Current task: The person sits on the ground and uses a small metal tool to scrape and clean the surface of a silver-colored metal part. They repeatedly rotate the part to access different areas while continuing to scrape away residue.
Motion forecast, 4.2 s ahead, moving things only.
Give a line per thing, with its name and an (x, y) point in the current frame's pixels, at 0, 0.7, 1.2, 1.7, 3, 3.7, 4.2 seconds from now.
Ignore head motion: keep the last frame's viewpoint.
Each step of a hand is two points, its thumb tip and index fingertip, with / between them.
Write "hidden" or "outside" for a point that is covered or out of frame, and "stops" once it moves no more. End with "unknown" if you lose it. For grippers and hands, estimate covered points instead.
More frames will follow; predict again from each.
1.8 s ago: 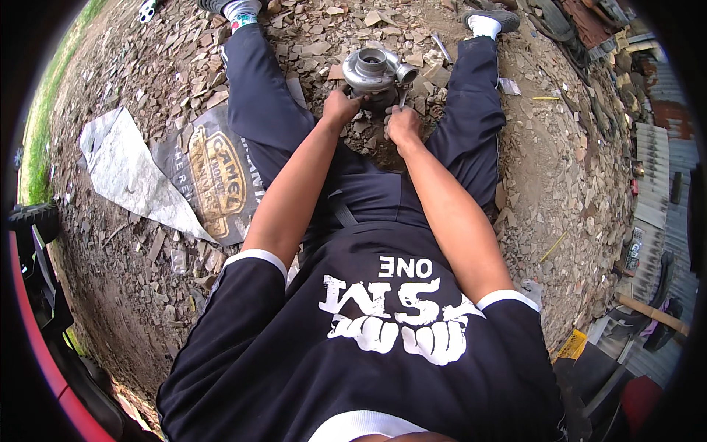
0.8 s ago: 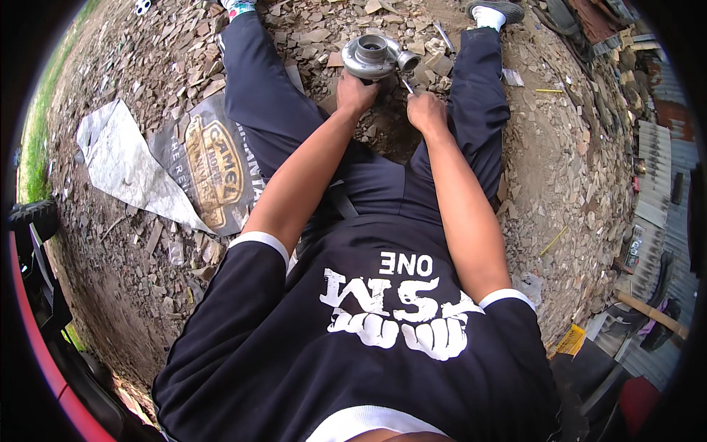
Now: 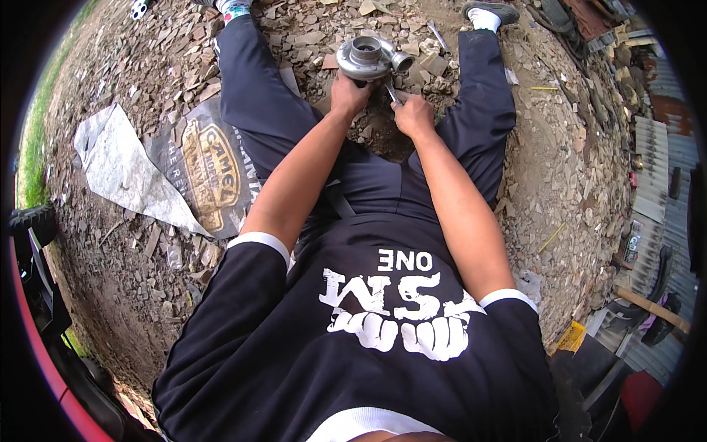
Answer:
small metal wrench: (394, 97) (390, 90) (420, 86) (438, 106) (427, 87) (405, 82) (417, 90)
right hand: (394, 104)/(397, 97) (383, 94)/(382, 96) (417, 89)/(407, 86) (423, 112)/(434, 120) (401, 90)/(405, 84) (387, 84)/(397, 80) (393, 88)/(402, 89)

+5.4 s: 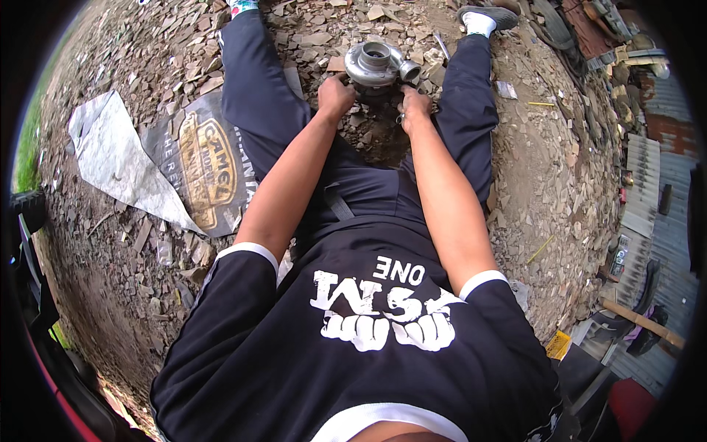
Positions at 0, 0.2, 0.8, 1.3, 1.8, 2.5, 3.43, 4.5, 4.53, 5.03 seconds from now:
small metal wrench: (417, 92) (416, 91) (416, 90) (415, 90) (414, 89) (413, 89) (412, 89) (409, 88) (410, 88) (402, 80)
left hand: (352, 86)/(346, 76) (351, 84)/(347, 75) (350, 83)/(345, 72) (347, 84)/(346, 73) (368, 92)/(359, 78) (374, 98)/(354, 81) (373, 96)/(350, 80) (379, 87)/(336, 48) (381, 89)/(339, 47) (370, 76)/(344, 46)
right hand: (402, 84)/(405, 90) (401, 88)/(407, 93) (398, 91)/(403, 96) (397, 88)/(404, 90) (392, 89)/(405, 85) (396, 89)/(403, 91) (389, 90)/(400, 95) (385, 87)/(400, 96) (385, 87)/(400, 95) (384, 80)/(393, 87)

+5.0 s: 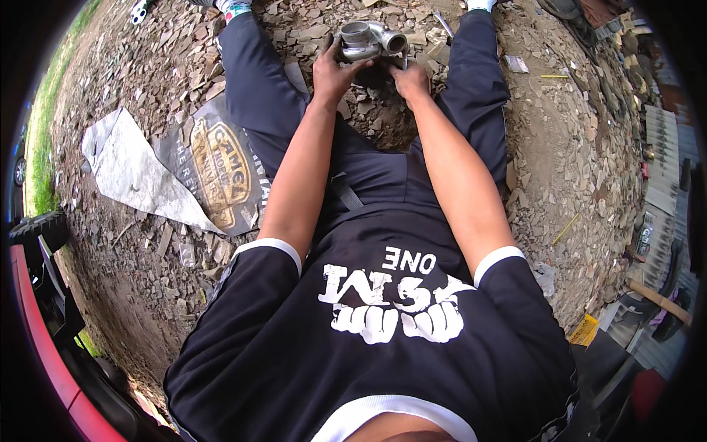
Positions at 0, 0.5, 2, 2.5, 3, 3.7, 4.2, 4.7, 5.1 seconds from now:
small metal wrench: (404, 63) (402, 61) (407, 61) (405, 60) (420, 95) (401, 78) (401, 78) (396, 79) (392, 77)
left hand: (369, 63)/(339, 37) (337, 46)/(337, 37) (344, 45)/(337, 37) (343, 45)/(337, 37) (351, 48)/(339, 38) (364, 53)/(347, 37) stops
right hand: (385, 65)/(397, 71) (377, 64)/(392, 66) (379, 62)/(391, 56) (382, 62)/(394, 59) (411, 61)/(406, 60) (398, 80)/(402, 75) (396, 82)/(399, 78) (385, 83)/(394, 77) (384, 83)/(394, 73)

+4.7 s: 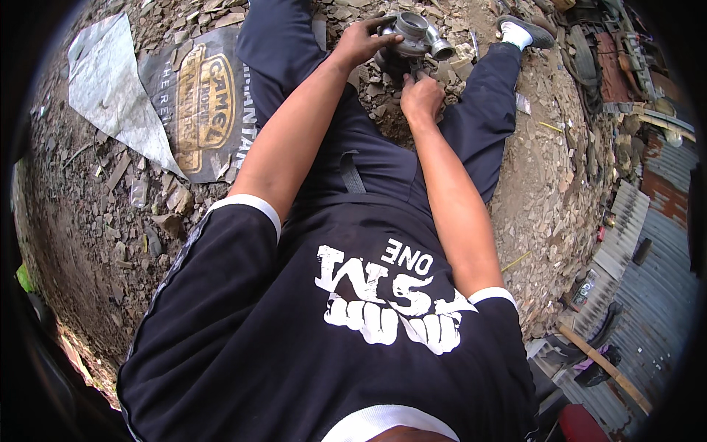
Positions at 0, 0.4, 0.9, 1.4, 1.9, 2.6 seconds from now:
right hand: (405, 75)/(415, 73) (404, 74)/(416, 69) (408, 73)/(415, 68) (415, 76)/(417, 70) (415, 74)/(413, 73) (419, 82)/(420, 87)

